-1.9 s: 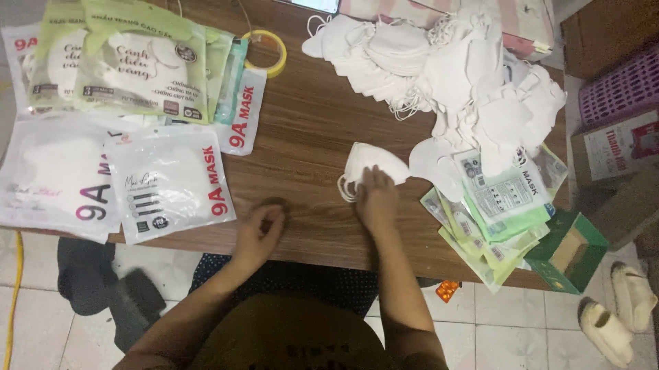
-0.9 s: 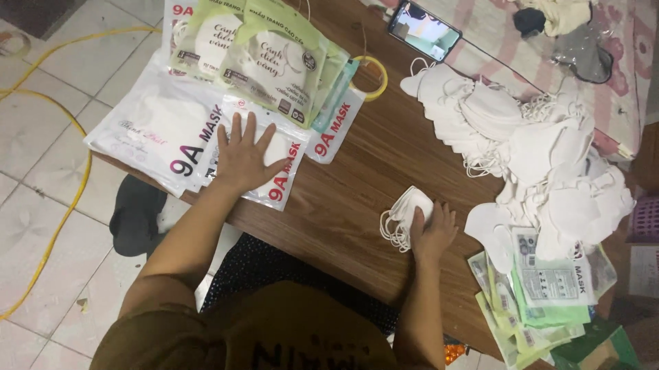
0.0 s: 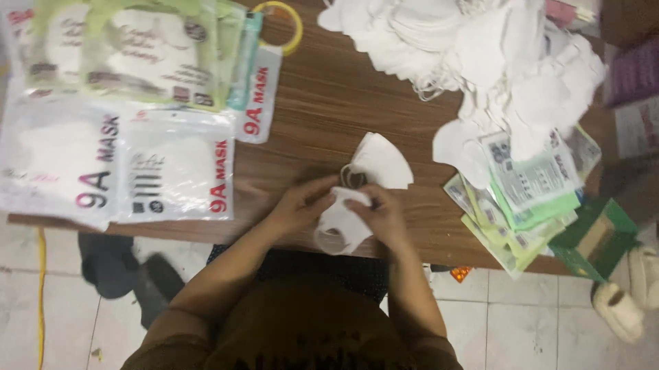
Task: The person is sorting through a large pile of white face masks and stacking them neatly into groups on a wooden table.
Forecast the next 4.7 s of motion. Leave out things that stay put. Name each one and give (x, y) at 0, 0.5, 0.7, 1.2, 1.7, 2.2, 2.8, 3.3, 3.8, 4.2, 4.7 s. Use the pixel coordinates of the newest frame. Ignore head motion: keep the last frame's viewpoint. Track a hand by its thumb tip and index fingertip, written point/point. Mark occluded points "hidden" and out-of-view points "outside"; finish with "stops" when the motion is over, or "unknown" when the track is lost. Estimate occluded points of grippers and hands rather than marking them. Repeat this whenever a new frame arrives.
stack of white face masks: (343, 219) (342, 197) (339, 196) (329, 193) (338, 199) stops
left hand: (337, 197)/(342, 178) (322, 173)/(331, 170) (318, 171)/(325, 168) (319, 171)/(325, 171) (323, 173)/(330, 174) stops
right hand: (344, 203)/(353, 196) (379, 160)/(401, 147) (389, 158)/(404, 147) (369, 178)/(371, 178) (346, 183)/(348, 185) (345, 186)/(347, 185) (406, 145)/(422, 135) (414, 147)/(421, 145) (357, 184)/(362, 179) (349, 182)/(352, 182) (346, 182)/(350, 180)

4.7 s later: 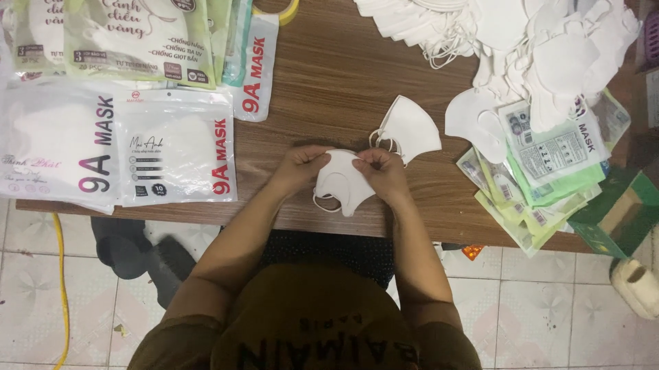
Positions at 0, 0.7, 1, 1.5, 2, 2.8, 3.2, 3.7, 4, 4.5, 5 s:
right hand: (351, 163)/(356, 161) (409, 135)/(431, 116) (409, 136)/(423, 121) (409, 135)/(421, 121) (370, 167)/(373, 161) (348, 166)/(351, 165) (379, 146)/(378, 148) (410, 134)/(431, 119) (410, 134)/(426, 121) (420, 135)/(435, 121) (344, 167)/(351, 158)

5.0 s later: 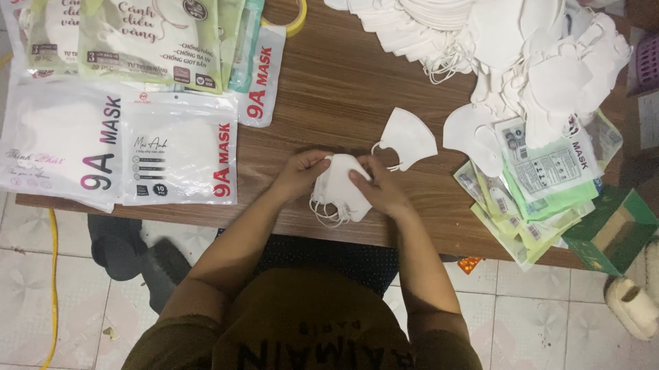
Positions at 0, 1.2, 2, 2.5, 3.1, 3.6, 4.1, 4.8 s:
thick bunch of white face masks: hidden hidden hidden hidden hidden outside outside (427, 161)
right hand: (346, 171)/(352, 163) (379, 147)/(385, 147) (414, 138)/(420, 132) (347, 178)/(354, 171) (357, 158)/(363, 153) (419, 24)/outside outside (421, 145)/(421, 135)

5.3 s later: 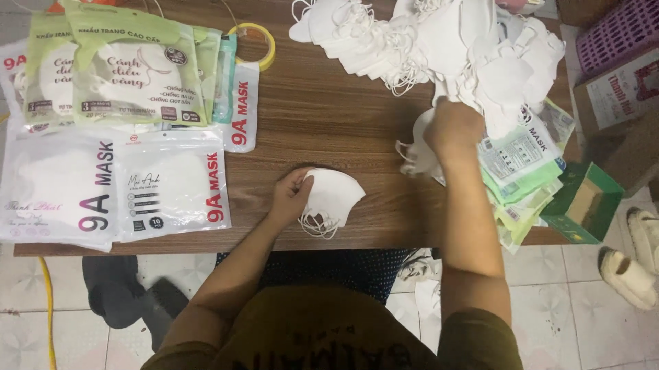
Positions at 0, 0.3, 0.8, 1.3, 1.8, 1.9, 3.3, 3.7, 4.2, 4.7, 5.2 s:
thick bunch of white face masks: (422, 142) (373, 141) (374, 142) (389, 142) stops
right hand: (437, 129)/(442, 110) (387, 99)/(386, 86) (371, 145)/(389, 128) (404, 151)/(412, 137) (347, 183)/(356, 178) (343, 180)/(351, 179) (395, 153)/(396, 131) (399, 153)/(402, 147) (334, 183)/(337, 177) (389, 145)/(388, 132) (394, 150)/(400, 137)

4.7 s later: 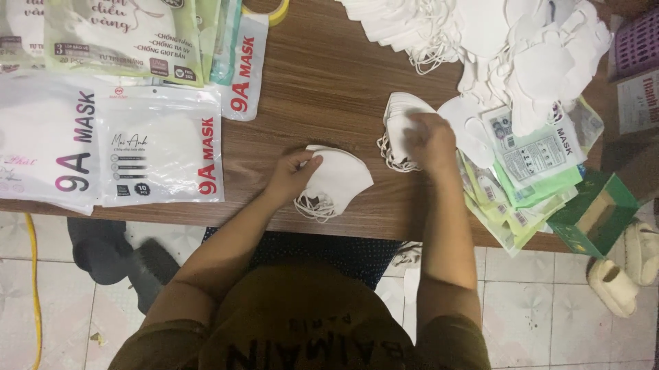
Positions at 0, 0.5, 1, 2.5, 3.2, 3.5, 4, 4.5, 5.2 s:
stack of white face masks: (337, 178) (336, 178) (336, 178) (337, 179) (334, 182) (333, 184) (328, 183) (342, 153) (336, 98)
left hand: (319, 156)/(324, 156) (320, 156)/(325, 155) (320, 155)/(325, 155) (316, 157)/(324, 157) (315, 152)/(324, 150) (319, 152)/(325, 151) (319, 156)/(325, 157) (319, 128)/(322, 128) (363, 126)/(370, 120)
right hand: (406, 131)/(408, 116) (411, 136)/(419, 123) (410, 136)/(420, 129) (407, 134)/(409, 126) (410, 136)/(430, 123) (409, 133)/(431, 122) (408, 134)/(427, 123) (417, 133)/(428, 116) (417, 156)/(421, 146)

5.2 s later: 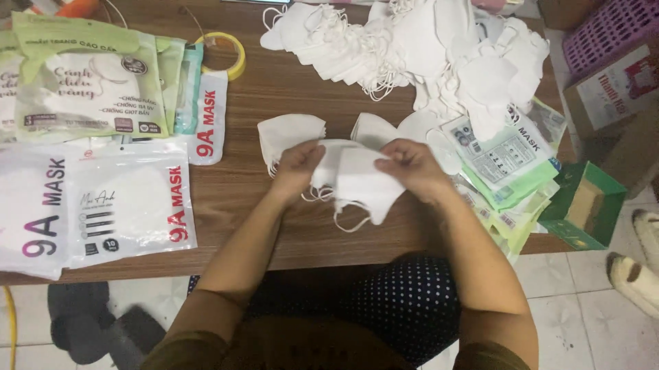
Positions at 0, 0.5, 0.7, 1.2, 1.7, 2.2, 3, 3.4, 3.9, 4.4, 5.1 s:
left hand: (322, 149)/(329, 143) (325, 151)/(335, 148) (323, 149)/(333, 145) (328, 159)/(338, 158) (313, 141)/(320, 140) (328, 151)/(333, 152) (323, 146)/(332, 145) (332, 150)/(338, 145) (328, 153)/(333, 148) stops
right hand: (373, 165)/(376, 155) (354, 153)/(359, 150) (354, 152)/(358, 150) (384, 157)/(393, 136) (384, 158)/(397, 137) (383, 156)/(396, 134) (357, 154)/(362, 159) (353, 156)/(357, 160) (386, 151)/(395, 132) (389, 152)/(396, 137) (394, 147)/(397, 141)

